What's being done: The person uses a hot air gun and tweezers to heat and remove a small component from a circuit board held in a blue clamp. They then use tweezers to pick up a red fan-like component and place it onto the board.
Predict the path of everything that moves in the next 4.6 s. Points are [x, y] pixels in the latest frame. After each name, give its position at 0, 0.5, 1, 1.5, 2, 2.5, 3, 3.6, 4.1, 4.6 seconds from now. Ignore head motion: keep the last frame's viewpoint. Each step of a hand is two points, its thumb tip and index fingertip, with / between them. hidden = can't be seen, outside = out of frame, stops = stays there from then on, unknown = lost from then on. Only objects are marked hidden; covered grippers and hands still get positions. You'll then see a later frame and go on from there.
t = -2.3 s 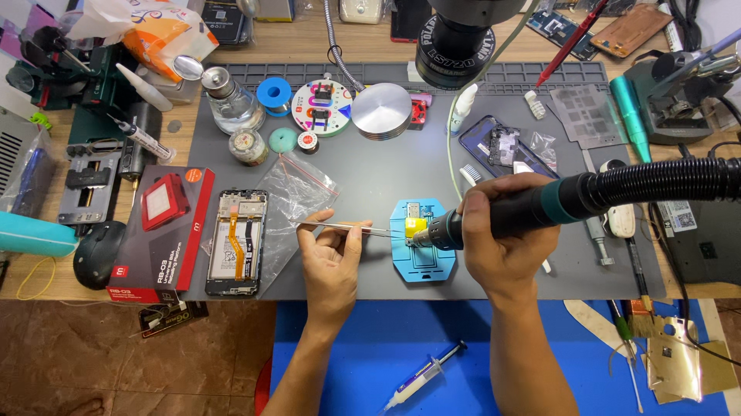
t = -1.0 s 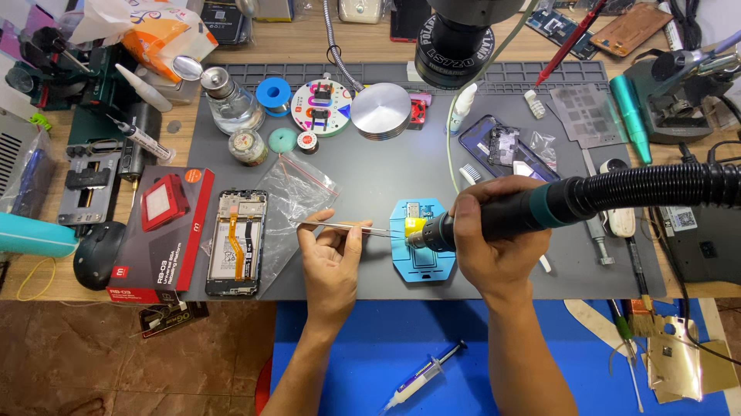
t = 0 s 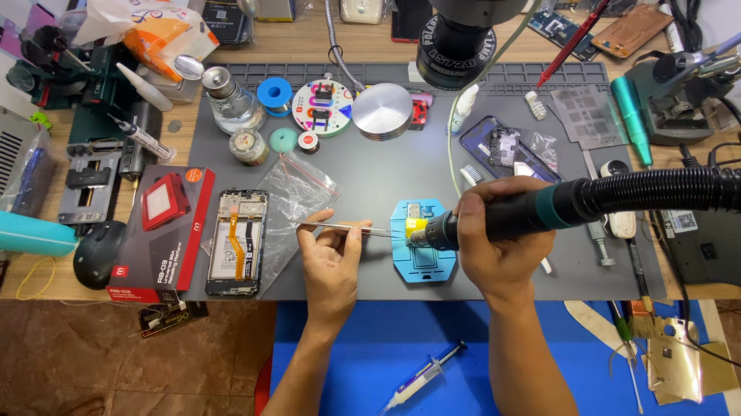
black and teal hot air gun: [513, 215] [514, 214] [514, 212] [518, 214] [711, 247] outside outside outside outside outside
metal tweezers: [347, 228] [346, 228] [346, 228] [347, 227] [333, 206] [324, 211] [326, 214] [322, 213] [414, 287] [484, 296]
left hand: [359, 231]/[335, 213] [359, 230]/[334, 212] [359, 230]/[335, 213] [359, 230]/[334, 213] [330, 208]/[316, 198] [322, 213]/[307, 203] [325, 216]/[310, 207] [322, 217]/[313, 209] [424, 281]/[424, 280] [401, 235]/[391, 179]
right hand: [470, 194]/[489, 189] [468, 193]/[487, 188] [467, 191]/[487, 188] [469, 194]/[491, 191] outside outside outside outside [437, 307]/[440, 252] [445, 293]/[470, 272]

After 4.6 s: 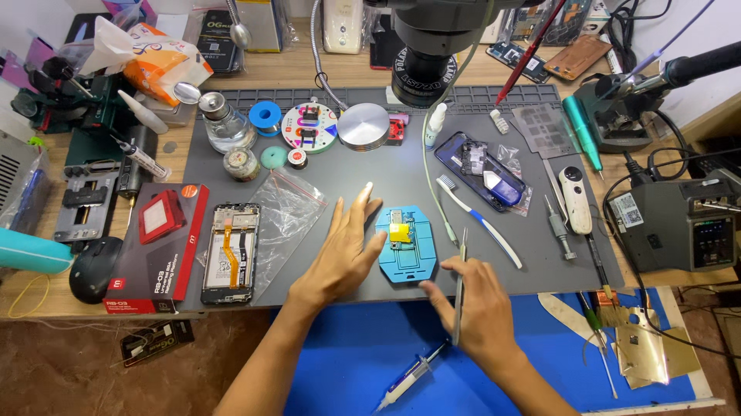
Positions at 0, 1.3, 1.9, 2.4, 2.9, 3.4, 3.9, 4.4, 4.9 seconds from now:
metal tweezers: [460, 287] [428, 251] [430, 250] [432, 250] [431, 249] [443, 244] [430, 268] [410, 287] [408, 286]
blue clamp holder with circuit board: [405, 244] [374, 227] stops
left hand: [383, 234]/[372, 186] [362, 258]/[331, 190] [363, 258]/[330, 190] [365, 259]/[331, 191] [367, 261]/[333, 193] [362, 251]/[351, 209] [355, 245]/[352, 221] stops
right hand: [425, 286]/[446, 265] [409, 237]/[414, 237] [412, 236]/[416, 236] [414, 235]/[418, 235] [413, 235]/[417, 235] [435, 222]/[425, 208] [410, 250]/[403, 239] [390, 267]/[382, 261] [391, 265]/[380, 259]

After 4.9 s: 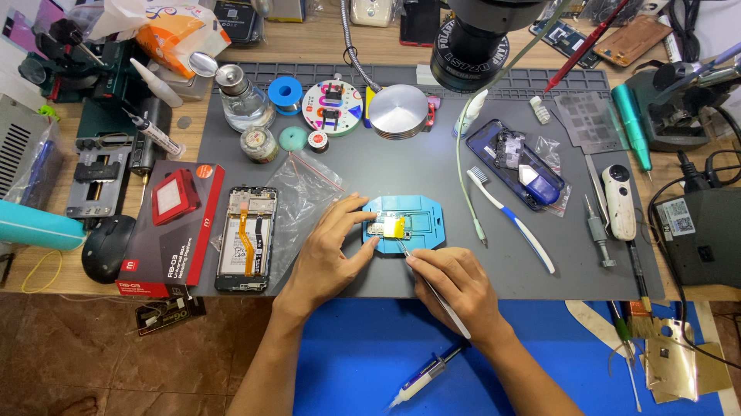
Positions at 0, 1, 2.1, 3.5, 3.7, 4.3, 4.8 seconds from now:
metal tweezers: [437, 291] [437, 291] [443, 251] [486, 247] stops
small yellow tape-covered piece: [394, 226] [394, 226] [405, 193] [416, 186] stops
small red fan with pink battery: [432, 111] [432, 111] [432, 111] [429, 134] [423, 155] [419, 225] [418, 229]
left hand: [377, 240]/[377, 215] [376, 239]/[375, 213] [371, 234]/[373, 207] [419, 145]/[431, 117] [418, 175]/[419, 136] [415, 248]/[420, 211] [413, 253]/[422, 217]
right hand: [418, 267]/[408, 260] [421, 266]/[409, 261] [434, 226]/[422, 215] [472, 233]/[472, 214] [474, 234]/[472, 215] [476, 228]/[474, 213] [477, 228]/[472, 212]

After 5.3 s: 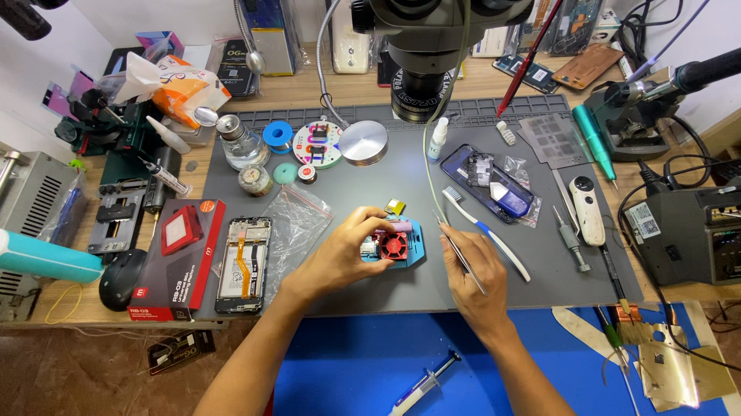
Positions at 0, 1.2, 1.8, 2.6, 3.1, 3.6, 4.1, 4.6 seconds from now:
metal tweezers: [460, 254] [459, 254] [457, 256] [454, 254] [453, 254] [454, 254] [457, 246] [435, 241]
left hand: [397, 265]/[400, 229] [393, 266]/[397, 228] [359, 249]/[360, 224] [366, 254]/[362, 229] stops
right hand: [445, 238]/[441, 224] [445, 239]/[440, 226] [443, 240]/[437, 226] [439, 239]/[435, 225] [439, 239]/[435, 225] [438, 239]/[434, 225] [440, 237]/[434, 223] [421, 234]/[404, 227]

